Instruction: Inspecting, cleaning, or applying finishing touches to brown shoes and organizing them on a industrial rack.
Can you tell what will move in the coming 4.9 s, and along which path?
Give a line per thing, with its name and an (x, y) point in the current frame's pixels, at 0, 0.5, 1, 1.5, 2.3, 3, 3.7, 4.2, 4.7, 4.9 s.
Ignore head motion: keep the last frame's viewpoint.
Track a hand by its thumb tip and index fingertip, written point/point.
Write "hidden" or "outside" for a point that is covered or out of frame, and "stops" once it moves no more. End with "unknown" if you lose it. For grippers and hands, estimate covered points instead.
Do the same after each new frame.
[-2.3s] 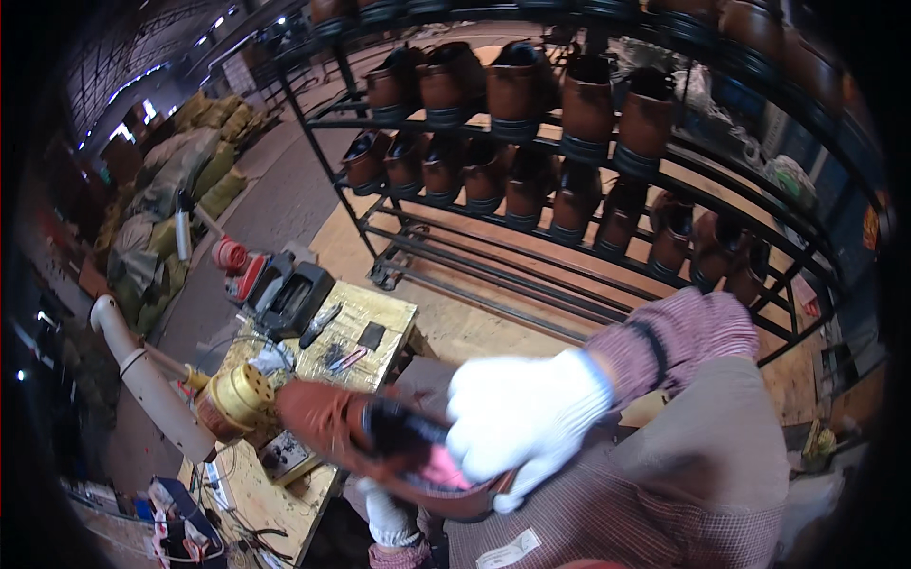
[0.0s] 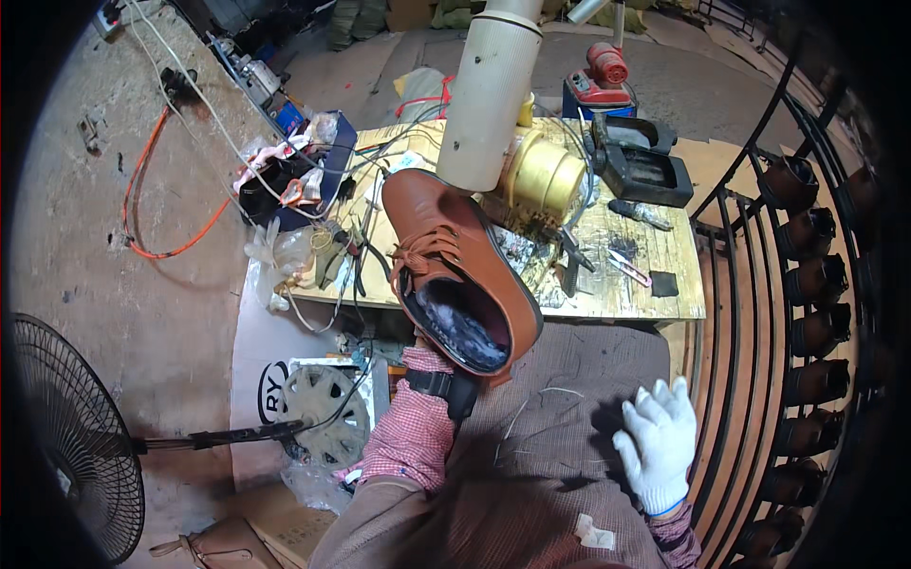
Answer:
brown leather ankle boot: (458, 273) (478, 317) (457, 255) (411, 194) (450, 298) (516, 334) (448, 344) (478, 357) (422, 265) (408, 253)
left hand: (409, 256)/(450, 237) (401, 312)/(466, 290) (417, 241)/(396, 244) (393, 171)/(346, 203) (377, 288)/(419, 263) (439, 311)/(503, 300) (422, 337)/(448, 321) (449, 364)/(449, 336) (462, 288)/(444, 259) (453, 265)/(422, 234)
right hand: (617, 442)/(633, 407) (596, 429)/(604, 396) (605, 437)/(618, 408) (584, 419)/(591, 382) (575, 399)/(573, 350) (564, 427)/(569, 390) (552, 443)/(554, 384) (590, 407)/(604, 366) (605, 419)/(616, 385) (608, 423)/(614, 387)

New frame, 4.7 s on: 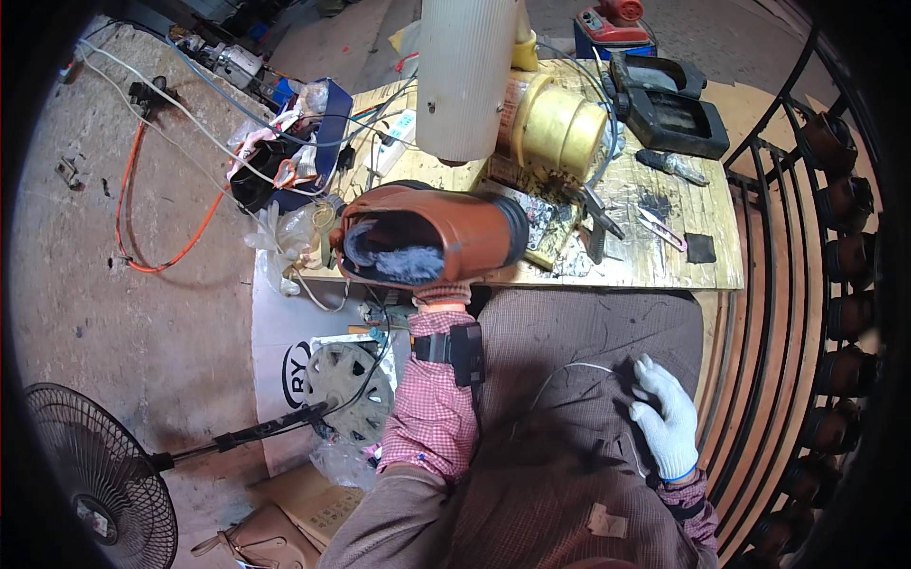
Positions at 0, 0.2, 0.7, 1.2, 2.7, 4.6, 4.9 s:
brown leather ankle boot: (427, 235) (408, 227) (418, 343) (439, 325) (499, 345) hidden hidden
left hand: (473, 255)/(451, 225) (458, 235)/(421, 204) (501, 253)/(468, 219) (500, 320)/(474, 287) (451, 331)/(499, 311) (582, 345)/(652, 331) (457, 323)/(503, 300)
right hand: (629, 406)/(642, 367) (633, 410)/(641, 370) (560, 455)/(543, 400) (587, 446)/(603, 394) (578, 460)/(554, 434) outside/(757, 565) (564, 507)/(565, 459)

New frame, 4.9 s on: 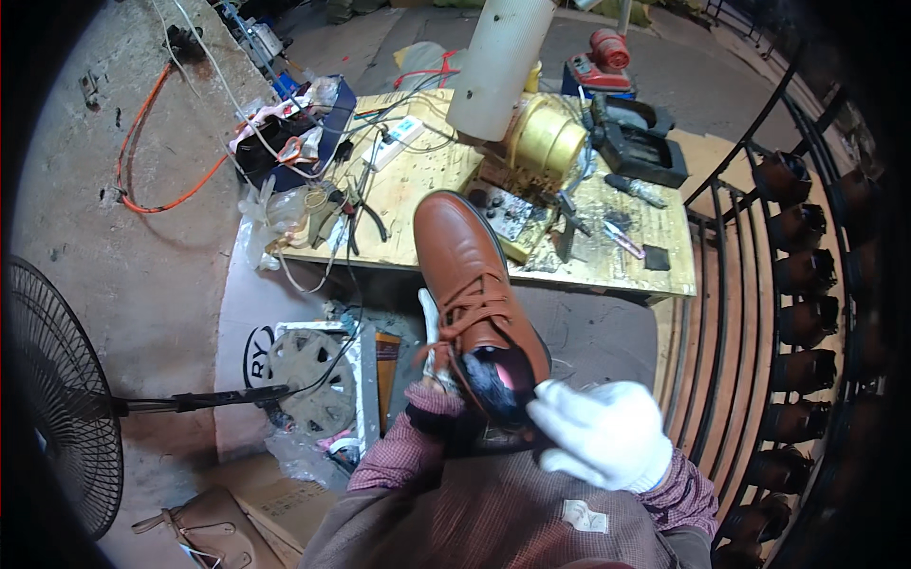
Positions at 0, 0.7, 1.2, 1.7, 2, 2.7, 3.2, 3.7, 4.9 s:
brown leather ankle boot: (478, 306) (446, 250) (464, 256) (422, 204) (405, 156) (432, 218) (416, 195) (421, 212) (443, 271)
left hand: (438, 302)/(478, 290) (385, 253)/(411, 226) (391, 248)/(444, 234) (379, 194)/(379, 190) (389, 134)/(340, 160) (406, 219)/(361, 223) (390, 178)/(351, 199) (398, 200)/(356, 217) (402, 264)/(434, 239)
right hand: (547, 457)/(547, 402) (588, 409)/(598, 373) (574, 404)/(582, 371) (582, 403)/(591, 374) (579, 400)/(588, 373) (506, 340)/(499, 325) (582, 403)/(586, 391) (544, 326)/(525, 285) (567, 404)/(568, 388)

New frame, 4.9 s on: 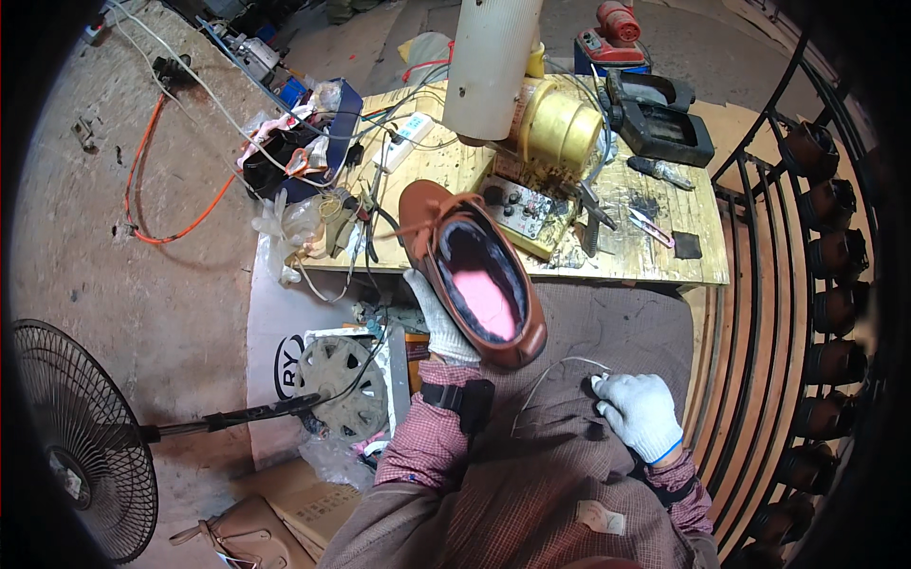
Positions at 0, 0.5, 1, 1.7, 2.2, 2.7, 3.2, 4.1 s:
brown leather ankle boot: (470, 273) (452, 296) (484, 329) (514, 335) (494, 326) (465, 292) (472, 282) (474, 293)
metal air gun with blue hose: (594, 212) (594, 212) (594, 212) (654, 285) (612, 363) (611, 380) (602, 385) (604, 216)
left hand: (427, 267)/(458, 240) (404, 297)/(412, 265) (434, 332)/(446, 301) (441, 324)/(461, 296) (457, 325)/(479, 300) (451, 291)/(474, 271) (447, 323)/(471, 290) (401, 297)/(451, 271)
right hand: (600, 406)/(601, 388) (613, 382)/(618, 337) (584, 231)/(592, 213) (607, 302)/(606, 279) (576, 375)/(590, 361) (580, 402)/(587, 392) (581, 402)/(581, 378) (605, 232)/(599, 223)

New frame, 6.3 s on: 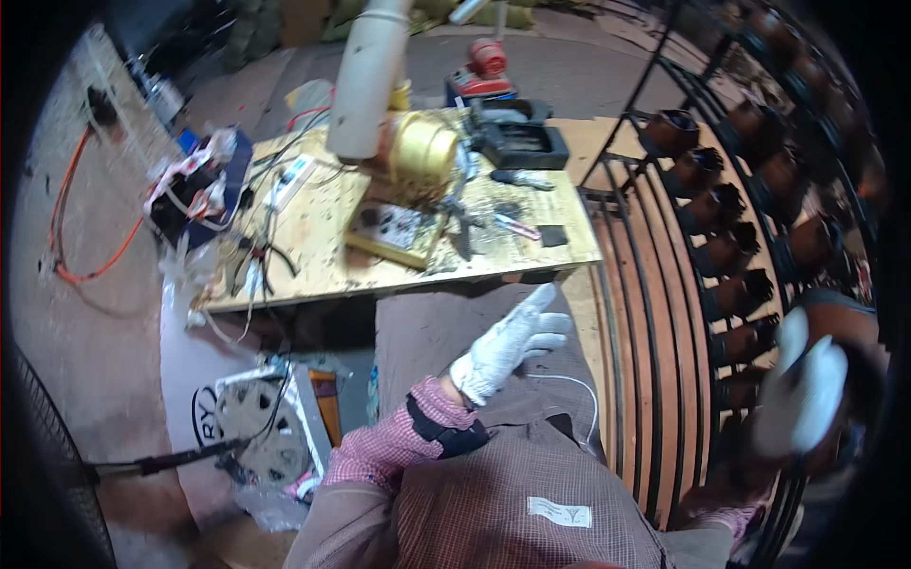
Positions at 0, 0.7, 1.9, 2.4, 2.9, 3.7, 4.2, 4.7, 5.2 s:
brown leather ankle boot: (833, 373) (358, 323) (345, 291) (355, 303) (356, 298) (346, 290) (352, 273) (305, 212) (297, 182)
black-tipped brush with wrapped handle: (522, 181) (513, 180) (425, 311) (454, 334) (456, 324) (418, 314) (522, 223) stops
left hand: (525, 299)/(549, 292) (354, 325)/(369, 308) (324, 307)/(337, 281) (336, 319)/(356, 288) (326, 315)/(351, 286) (304, 311)/(335, 266) (304, 286)/(326, 269) (290, 211)/(258, 237) (269, 164)/(243, 203)
right hand: (791, 332)/(824, 330) (533, 201)/(534, 162) (456, 340)/(442, 305) (491, 325)/(476, 336) (487, 325)/(473, 334) (464, 316)/(454, 330) (538, 240)/(536, 217) (578, 325)/(586, 298) (520, 323)/(517, 290)

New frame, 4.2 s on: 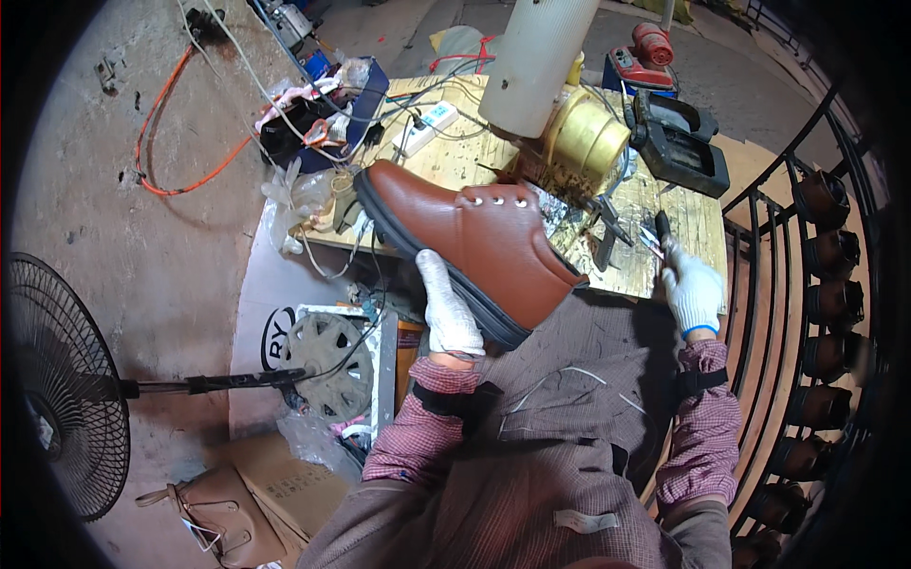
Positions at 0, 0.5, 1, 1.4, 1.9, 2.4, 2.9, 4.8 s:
brown leather ankle boot: (473, 249) (434, 169) (430, 132) (436, 222) (486, 315) (502, 299) (570, 314) hidden
left hand: (416, 254)/(444, 235) (416, 168)/(373, 183) (398, 108)/(361, 141) (376, 230)/(411, 205) (445, 271)/(486, 270) (446, 271)/(495, 272) (491, 293)/(545, 277) (451, 302)/(496, 288)
right hand: (674, 268)/(679, 243) (681, 380)/(699, 355) (632, 365)/(643, 330) (602, 385)/(610, 349) (609, 393)/(621, 363) (596, 398)/(606, 357) (586, 443)/(593, 423) (553, 465)/(556, 409)

